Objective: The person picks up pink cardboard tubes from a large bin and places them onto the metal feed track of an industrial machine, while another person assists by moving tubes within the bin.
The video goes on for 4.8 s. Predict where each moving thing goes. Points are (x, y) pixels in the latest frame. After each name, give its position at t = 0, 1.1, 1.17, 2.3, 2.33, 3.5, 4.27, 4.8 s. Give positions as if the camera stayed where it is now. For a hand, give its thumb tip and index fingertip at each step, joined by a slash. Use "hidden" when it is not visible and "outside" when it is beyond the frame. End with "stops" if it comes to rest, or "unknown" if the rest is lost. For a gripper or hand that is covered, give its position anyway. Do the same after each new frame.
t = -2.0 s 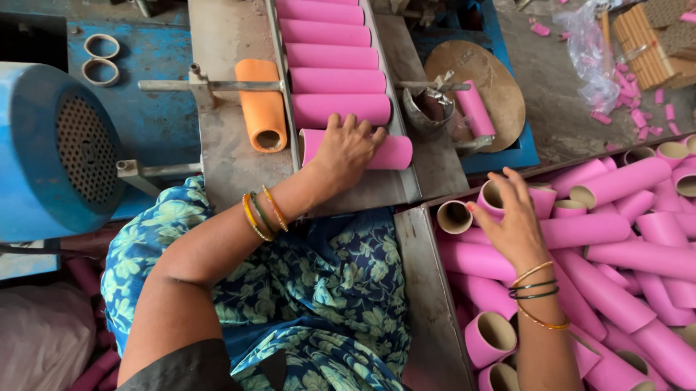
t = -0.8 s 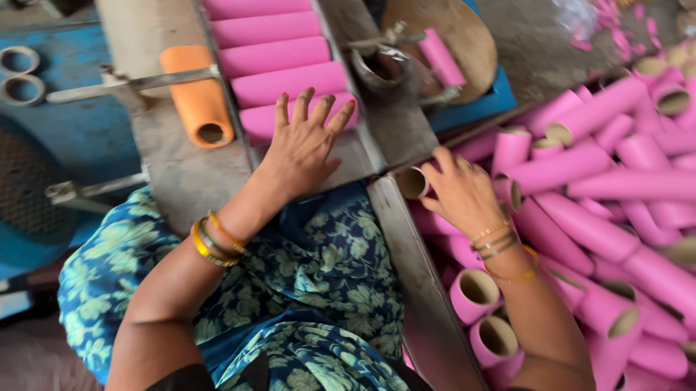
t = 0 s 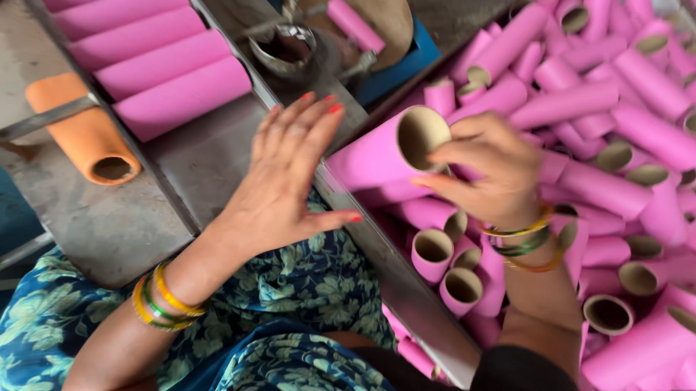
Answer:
pink cardboard tube: (386, 152) (0, 184) (0, 184) (0, 184) (0, 184) (0, 184) hidden hidden
pink cardboard tube: hidden (408, 81) (342, 96) (171, 132) (168, 131) (111, 88) stops
pink cardboard tube: hidden (412, 134) (344, 145) (202, 158) (198, 158) (137, 117) stops
pink cardboard tube: hidden hidden hidden (415, 207) (422, 203) (231, 152) (153, 127) (153, 127)
pink cardboard tube: hidden hidden hidden (450, 225) (456, 219) (275, 182) (233, 164) (152, 163)
left hand: (348, 211)/(336, 113) (198, 124)/(133, 41) (211, 141)/(153, 50) (197, 162)/(168, 114) (190, 161)/(161, 113) (260, 209)/(232, 135) (226, 200)/(200, 151) (162, 157)/(156, 146)
right hand: (412, 182)/(428, 153) (474, 128)/(450, 118) (429, 117)/(404, 110) (473, 204)/(471, 197) (490, 196)/(481, 186) (331, 132)/(320, 128) (413, 188)/(398, 169) (447, 146)/(441, 139)

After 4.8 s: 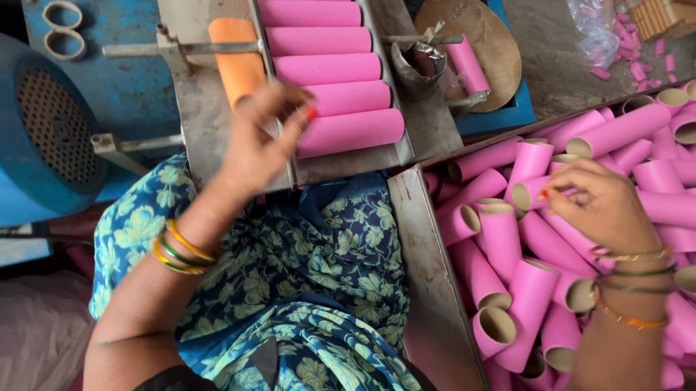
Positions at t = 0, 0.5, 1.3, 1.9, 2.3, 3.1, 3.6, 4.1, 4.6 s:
pink cardboard tube: hidden (467, 217) (324, 117) stops
pink cardboard tube: hidden hidden hidden hidden (482, 184) (320, 56) stops
pink cardboard tube: hidden hidden hidden hidden hidden hidden (524, 186) (330, 138) (312, 102)
pink cardboard tube: hidden hidden hidden hidden hidden hidden (564, 204) (390, 159) (337, 166)
left hand: (312, 113)/(310, 103) (347, 194)/(344, 183) (322, 162)/(320, 168) (196, 82)/(215, 103) (201, 95)/(220, 113) (340, 199)/(334, 197) (341, 196)/(334, 194) (278, 130)/(276, 145) (288, 145)/(280, 163)
right hand: (536, 201)/(531, 193) (492, 225)/(489, 193) (468, 134)/(468, 127) (459, 178)/(460, 178) (527, 168)/(513, 147) (474, 210)/(478, 191) (572, 173)/(579, 156) (423, 122)/(421, 123) (398, 121)/(411, 96)

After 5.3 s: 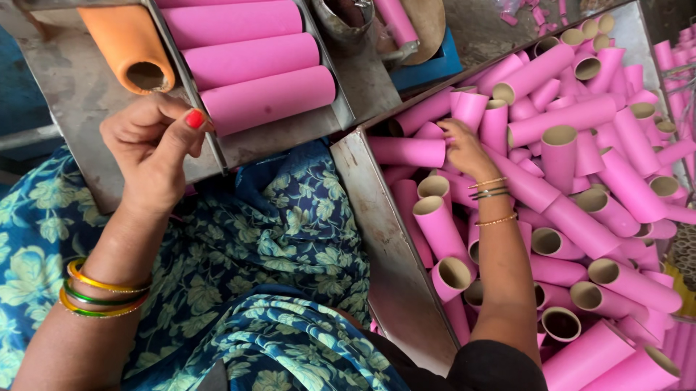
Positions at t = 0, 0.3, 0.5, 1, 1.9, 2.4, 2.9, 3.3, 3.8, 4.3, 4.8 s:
pink cardboard tube: hidden hidden (428, 129) (348, 133) (238, 4) stops
pink cardboard tube: (408, 151) (415, 155) (421, 159) (385, 161) (260, 142) (278, 103) stops
pink cardboard tube: hidden hidden hidden hidden hidden (540, 82) (536, 73) (511, 109) (339, 120) (279, 109) (272, 60)
pink cardboard tube: hidden hidden hidden hidden hidden hidden hidden hidden (301, 157) (278, 158) (261, 136)
left hand: (196, 115)/(200, 136) (202, 118)/(205, 133) (214, 118)/(216, 135) (225, 124)/(215, 144) (214, 142)/(214, 157) (229, 118)/(227, 131) (217, 117)/(214, 130) (229, 117)/(228, 133) (330, 202)/(330, 158) (303, 168)/(315, 166) (297, 160)/(305, 163)
right hand: (452, 144)/(441, 122) (443, 149)/(426, 137) (454, 154)/(438, 140) (426, 154)/(423, 136) (419, 90)/(423, 63) (441, 123)/(460, 92) (472, 131)/(473, 114) (550, 143)/(551, 129) (411, 108)/(401, 108) (347, 87)/(348, 102) (409, 193)/(417, 173)

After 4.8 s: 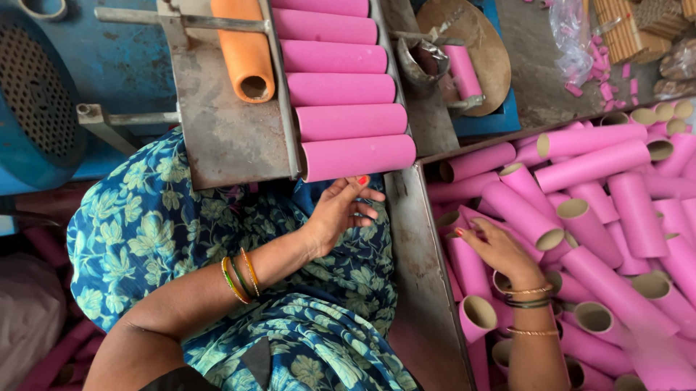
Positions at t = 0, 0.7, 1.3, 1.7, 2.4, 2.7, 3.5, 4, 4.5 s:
pink cardboard tube: (357, 157) (507, 125) (507, 125) (507, 125) (507, 125) (507, 125) (507, 125) hidden hidden
pink cardboard tube: hidden hidden (566, 180) (646, 199) (592, 146) (592, 146) hidden hidden hidden
pink cardboard tube: hidden (576, 316) (504, 292) (479, 283) (543, 172) (489, 157) (512, 134) stops
pink cardboard tube: hidden hidden hidden hidden hidden hidden (558, 190) (397, 154) (386, 143)
left hand: (362, 181)/(368, 185) (358, 188)/(364, 185) (484, 239)/(546, 219) (512, 211)/(557, 162) (467, 199)/(516, 112) (425, 185)/(474, 123) (436, 214)/(474, 136) (368, 172)/(403, 126) (366, 171)/(399, 107)
right hand: (461, 232)/(472, 214) (455, 248)/(461, 224) (549, 206)/(555, 216) (507, 201)/(492, 199) (594, 175)/(616, 154) (523, 160)/(514, 151) (535, 212)/(570, 169) (393, 213)/(392, 196) (502, 188)/(493, 168)

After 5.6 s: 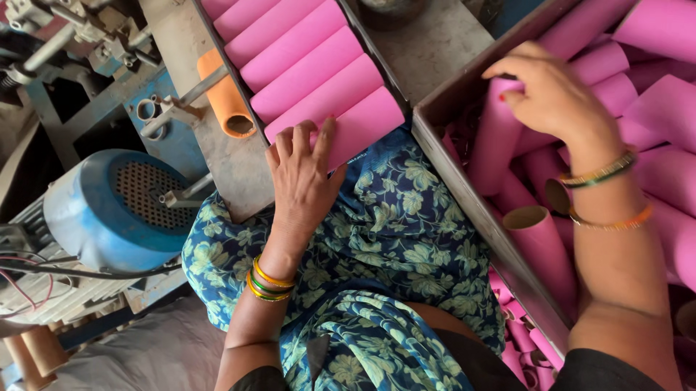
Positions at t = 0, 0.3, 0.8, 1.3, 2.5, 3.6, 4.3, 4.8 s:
pink cardboard tube: (353, 128) (309, 115) (309, 115) (309, 115) (309, 115) (309, 115) (309, 115) hidden
pink cardboard tube: (495, 136) (526, 94) (370, 132) (364, 155) (319, 100) (290, 83) stops
pink cardboard tube: hidden hidden hidden hidden (499, 123) (411, 219) (275, 74) (275, 74)
pink cardboard tube: hidden hidden hidden hidden hidden (469, 298) (432, 188) (339, 133)
left hand: (343, 167)/(329, 114) (414, 187)/(365, 102) (390, 185)/(343, 108) (370, 199)/(334, 128) (333, 149)/(307, 90) (391, 250)/(413, 192) (389, 216)/(386, 148) (327, 174)/(307, 126)
right hand: (508, 91)/(488, 72) (549, 98)/(546, 80) (477, 107)/(476, 104) (483, 111)/(493, 113) (547, 82)/(517, 78) (515, 249)/(479, 240) (462, 169)/(442, 144) (523, 124)/(529, 107)

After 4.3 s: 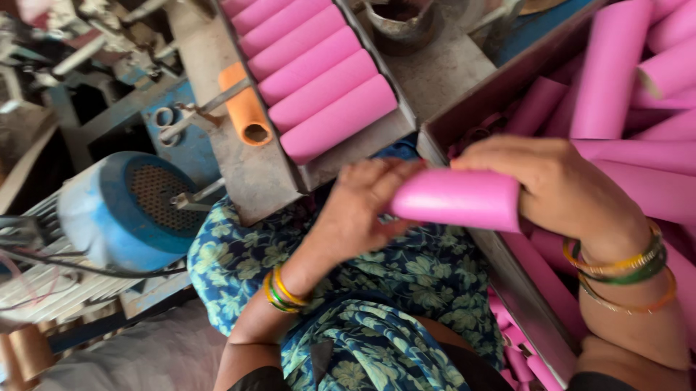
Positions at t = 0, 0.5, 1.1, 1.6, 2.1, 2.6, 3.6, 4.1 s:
pink cardboard tube: (457, 199) (363, 144) (330, 110) stops
pink cardboard tube: hidden hidden (502, 147) (380, 156) (378, 159) (347, 113) (331, 96) (331, 96)
pink cardboard tube: hidden hidden hidden hidden (552, 130) (608, 66) (351, 129) (352, 120)
pink cardboard tube: hidden hidden hidden hidden (564, 168) (574, 126) (488, 201) (408, 151)
left hand: (408, 226)/(411, 160) (347, 183)/(332, 135) (433, 215)/(411, 156) (369, 190)/(357, 136) (367, 197)/(359, 142) (370, 169)/(346, 110) (364, 170)/(349, 107) (382, 187)/(388, 141)
right hand: (483, 184)/(465, 159) (535, 150)/(542, 134) (529, 185)/(567, 117) (582, 115)/(635, 100) (573, 123)/(594, 102) (597, 130)/(604, 102) (540, 192)/(534, 174) (552, 109)/(558, 87)

